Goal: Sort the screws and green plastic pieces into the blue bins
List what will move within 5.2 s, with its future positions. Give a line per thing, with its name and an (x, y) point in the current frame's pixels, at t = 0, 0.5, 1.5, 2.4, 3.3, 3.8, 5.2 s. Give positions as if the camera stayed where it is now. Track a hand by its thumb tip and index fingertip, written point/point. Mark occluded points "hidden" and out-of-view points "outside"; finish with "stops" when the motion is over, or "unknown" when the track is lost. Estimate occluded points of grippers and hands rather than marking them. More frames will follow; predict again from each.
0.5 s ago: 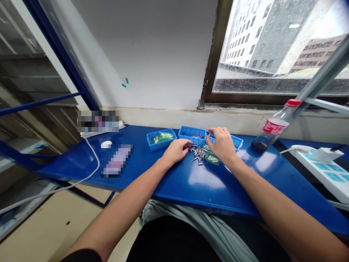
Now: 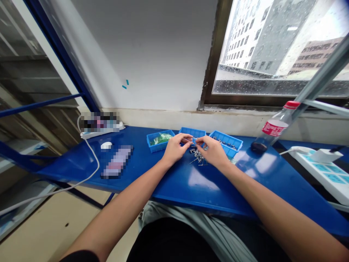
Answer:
left hand: (192, 143)/(193, 138) (191, 142)/(191, 138) (193, 148)/(196, 141) (195, 143)/(195, 142) (195, 142)/(197, 140) (193, 142)/(187, 142) (193, 151)/(196, 139)

